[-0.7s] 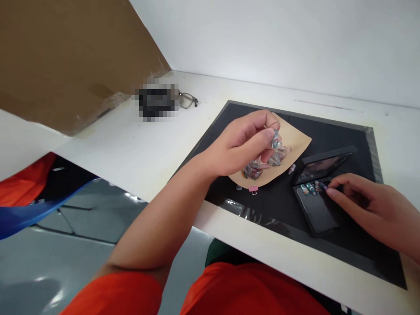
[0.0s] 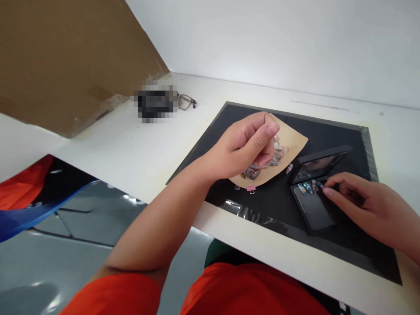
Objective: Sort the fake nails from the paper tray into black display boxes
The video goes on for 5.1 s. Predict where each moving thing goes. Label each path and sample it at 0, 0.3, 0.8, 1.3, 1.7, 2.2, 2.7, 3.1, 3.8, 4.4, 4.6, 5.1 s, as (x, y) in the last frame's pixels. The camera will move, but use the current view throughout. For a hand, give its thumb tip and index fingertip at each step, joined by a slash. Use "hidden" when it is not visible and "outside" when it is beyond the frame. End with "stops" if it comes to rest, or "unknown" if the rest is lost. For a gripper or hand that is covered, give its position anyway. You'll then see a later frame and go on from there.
dark blue patterned fake nail: (272, 140) (262, 144) (382, 301) (349, 259) (343, 231) (339, 200) (329, 181) (324, 186) (323, 190) (322, 186) (324, 186) (327, 189)
left hand: (306, 121)/(265, 144) (310, 115)/(249, 155) unknown
right hand: (323, 191)/(325, 194) (322, 190)/(326, 193) (325, 188)/(326, 191) (337, 226)/(327, 207) (338, 217)/(331, 209) (335, 205)/(330, 195) (328, 188)/(323, 179) (327, 194)/(314, 179) (322, 195)/(318, 186) (321, 193)/(323, 188) (320, 194)/(323, 188) (320, 196)/(316, 187)

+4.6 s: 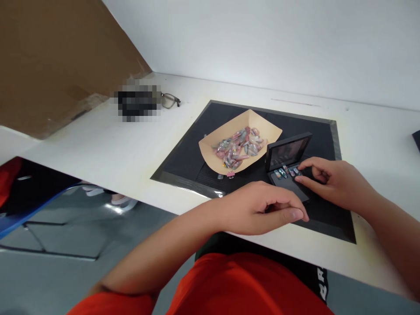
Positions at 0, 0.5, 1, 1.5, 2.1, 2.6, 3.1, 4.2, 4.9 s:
brown paper tray: (240, 143) (240, 143) (240, 143) (240, 143) (237, 152) (242, 153) (238, 153) stops
left hand: (306, 218)/(303, 226) (304, 217)/(303, 226) (278, 192)/(285, 203) (235, 127)/(233, 129) (229, 170)/(245, 157) (238, 157)/(243, 160) (239, 153)/(242, 157) (237, 142)/(222, 151) (238, 171)/(248, 165)
right hand: (294, 178)/(299, 174) (293, 179)/(293, 174) (302, 169)/(300, 173) (307, 166)/(308, 173) (311, 174)/(312, 173) (305, 167)/(308, 175) (302, 168)/(305, 175) (303, 173)/(305, 175) (303, 172)/(306, 174)

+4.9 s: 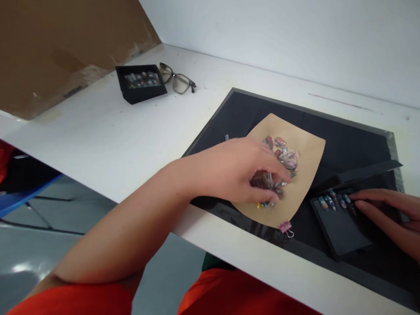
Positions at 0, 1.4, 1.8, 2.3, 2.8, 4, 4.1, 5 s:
left hand: (274, 192)/(285, 185) (255, 185)/(269, 183) (257, 174)/(282, 171) (273, 166)/(292, 162) (255, 174)/(269, 166) (290, 181)/(303, 161) (287, 176)/(300, 161) (293, 148)/(307, 89)

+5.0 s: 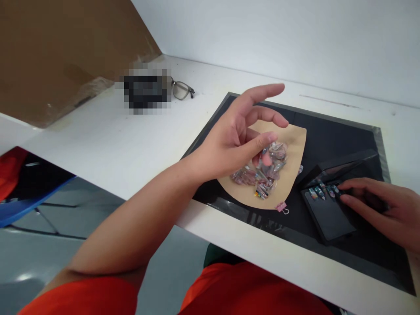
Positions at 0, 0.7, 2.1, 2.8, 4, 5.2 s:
teal glitter fake nail: hidden hidden (377, 257) (395, 263) (394, 268) (374, 233)
left hand: (280, 142)/(289, 90) (287, 157)/(304, 112) (376, 290)/(350, 231) (391, 286)/(396, 281) unknown
right hand: (341, 197)/(337, 191) (342, 200)/(336, 192) (377, 271)/(365, 252) (386, 275)/(373, 260) (376, 281)/(359, 236) (378, 255)/(351, 219)

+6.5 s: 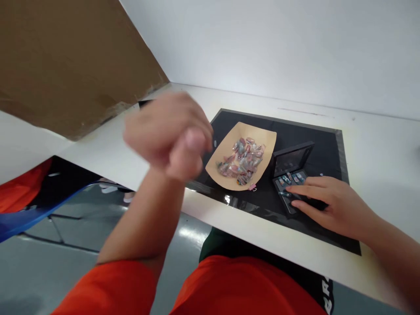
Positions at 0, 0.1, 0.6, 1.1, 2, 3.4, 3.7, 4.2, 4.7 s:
left hand: (201, 140)/(202, 157) (176, 78)/(188, 123) (227, 128)/(200, 137) (232, 127)/(223, 149) (238, 156)/(249, 143) unknown
right hand: (295, 199)/(284, 193) (296, 198)/(282, 193) (307, 199)/(284, 194) (296, 195)/(290, 189) (292, 197)/(293, 200) (292, 202)/(291, 204) (289, 202)/(293, 204) (291, 200)/(292, 203) (293, 198)/(296, 202)

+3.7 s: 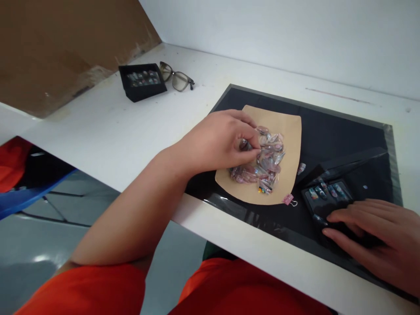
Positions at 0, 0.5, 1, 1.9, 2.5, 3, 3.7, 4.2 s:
teal glitter fake nail: (320, 220) (320, 219) (322, 212) (317, 209) (315, 209) (316, 204) hidden hidden
fake nail with neon yellow tip: hidden (270, 152) (268, 156) (286, 165) hidden hidden hidden (367, 251)
left hand: (255, 149)/(254, 152) (264, 152)/(272, 152) (266, 156)/(268, 163) (288, 169)/(293, 170) (275, 172)/(282, 179) (283, 169)/(304, 186) unknown
right hand: (328, 227)/(329, 227) (330, 224)/(327, 225) (333, 222)/(333, 225) (333, 225)/(321, 217) (332, 221)/(320, 214) (328, 238)/(308, 214) (340, 219)/(322, 220) (376, 264)/(363, 245)

